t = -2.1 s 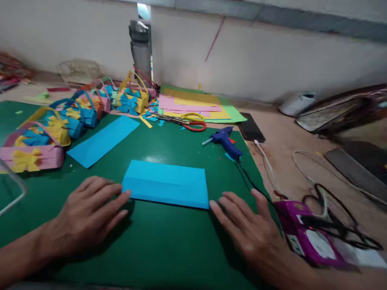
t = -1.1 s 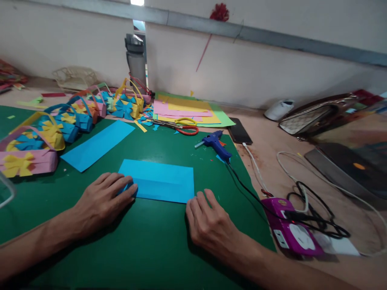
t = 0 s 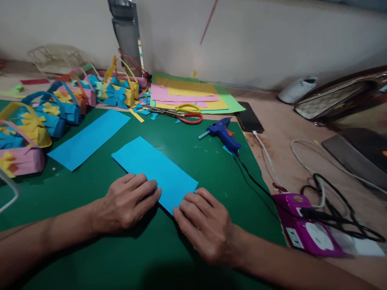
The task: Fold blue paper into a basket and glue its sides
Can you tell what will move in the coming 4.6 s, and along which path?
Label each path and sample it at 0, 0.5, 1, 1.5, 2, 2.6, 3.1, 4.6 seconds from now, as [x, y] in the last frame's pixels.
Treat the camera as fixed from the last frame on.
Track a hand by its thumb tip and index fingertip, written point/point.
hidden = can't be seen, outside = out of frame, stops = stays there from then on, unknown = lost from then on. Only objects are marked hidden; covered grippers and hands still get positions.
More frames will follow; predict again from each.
left hand: [153, 200]/[162, 193] [155, 213]/[159, 203] [151, 221]/[159, 209] [151, 213]/[158, 209] [151, 214]/[160, 206] [150, 212]/[156, 210] [153, 220]/[162, 205] [154, 222]/[163, 205]
right hand: [185, 221]/[175, 213] [175, 216]/[168, 214] [169, 199]/[170, 209] [165, 201]/[163, 208] [165, 198]/[167, 209] [165, 191]/[169, 199] [165, 191]/[170, 199] [176, 186]/[178, 198]

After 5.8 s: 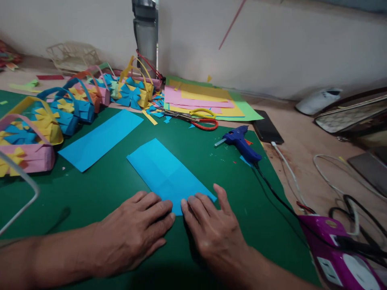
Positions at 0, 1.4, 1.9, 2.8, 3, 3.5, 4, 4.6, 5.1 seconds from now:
folded blue paper sheet: [170, 176] [171, 178] [168, 178] [171, 180] [172, 181] [164, 183] [155, 198] [155, 200] [155, 201]
left hand: [164, 235]/[176, 219] [166, 239]/[175, 220] [164, 242]/[177, 221] [167, 253]/[181, 223] [171, 254]/[185, 223] [175, 254]/[193, 226] [177, 254]/[193, 219] [169, 232]/[191, 204] [170, 232]/[190, 204]
right hand: [190, 213]/[180, 204] [191, 213]/[183, 202] [201, 209]/[190, 198] [220, 231]/[204, 216] [215, 227]/[204, 214] [201, 211]/[200, 207] [204, 194]/[208, 200] [204, 217]/[203, 222] [196, 248]/[198, 245]

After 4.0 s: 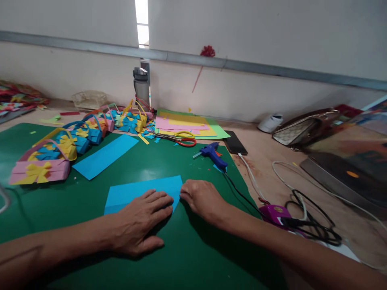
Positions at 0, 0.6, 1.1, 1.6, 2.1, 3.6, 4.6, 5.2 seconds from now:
folded blue paper sheet: [145, 197] [145, 198] [145, 198] [145, 198] [145, 198] [144, 198] [147, 196] [163, 188]
left hand: [161, 240]/[174, 211] [155, 221]/[172, 198] [156, 222]/[172, 199] [156, 232]/[175, 214] [157, 234]/[174, 213] [157, 232]/[176, 214] [161, 198]/[175, 179] [135, 204]/[152, 201]
right hand: [183, 192]/[187, 198] [182, 207]/[182, 214] [174, 229]/[177, 231] [175, 209]/[180, 213] [173, 201]/[178, 203] [181, 199]/[184, 205] [176, 211]/[177, 212] [197, 190]/[197, 193]

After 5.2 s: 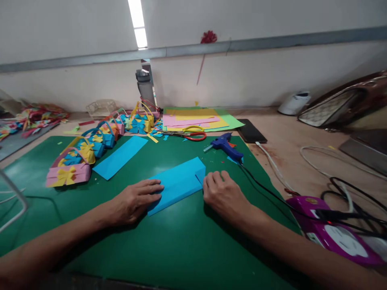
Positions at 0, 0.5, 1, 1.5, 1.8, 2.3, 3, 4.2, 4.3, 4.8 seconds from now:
left hand: [150, 202]/[165, 198] [146, 193]/[161, 183] [151, 209]/[159, 208] [154, 216]/[164, 213] [158, 209]/[161, 213] [161, 195]/[159, 202] [162, 194]/[160, 200] [159, 190]/[157, 197] [159, 191]/[158, 197] [156, 216]/[163, 212]
right hand: [211, 185]/[211, 188] [174, 206]/[173, 201] [180, 206]/[178, 205] [172, 225]/[163, 222] [173, 223]/[169, 208] [178, 218]/[172, 208] [176, 228]/[169, 207] [174, 236]/[168, 209] stops

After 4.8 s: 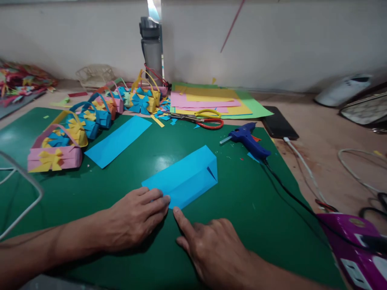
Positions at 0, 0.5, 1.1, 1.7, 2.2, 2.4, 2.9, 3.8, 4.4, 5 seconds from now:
left hand: [160, 219]/[167, 213] [161, 238]/[175, 210] [134, 211]/[139, 203] [158, 219]/[166, 207] [146, 205]/[168, 186] [145, 196]/[163, 172] [144, 194]/[162, 182] [147, 208]/[161, 209] [146, 206]/[163, 206] [145, 197]/[163, 183]
right hand: [179, 237]/[173, 210] [180, 235]/[177, 211] [181, 233]/[175, 209] [179, 235]/[176, 211] [175, 213]/[179, 216] [172, 215]/[175, 216] [155, 211]/[161, 208] [177, 222]/[180, 215] [176, 220]/[179, 217] [150, 211]/[157, 209]

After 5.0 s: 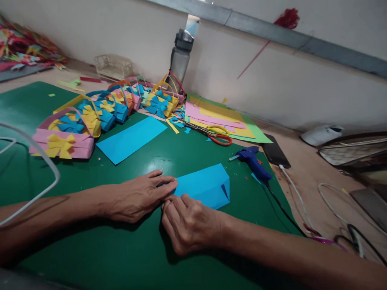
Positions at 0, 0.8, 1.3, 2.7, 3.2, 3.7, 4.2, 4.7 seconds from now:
folded blue paper sheet: [195, 191] [196, 191] [198, 189] [208, 201] stops
left hand: [160, 203]/[179, 192] [160, 218]/[176, 216] [164, 216]/[174, 211] [177, 248]/[189, 215] [181, 254]/[192, 210] [179, 247]/[183, 220] [180, 247]/[193, 210] [179, 230]/[187, 206]
right hand: [166, 220]/[171, 218] [198, 225]/[198, 223] [186, 197]/[188, 203] [223, 241]/[223, 220] [220, 236]/[227, 208] [230, 249]/[225, 217] [232, 232]/[229, 206] [243, 223]/[229, 203]

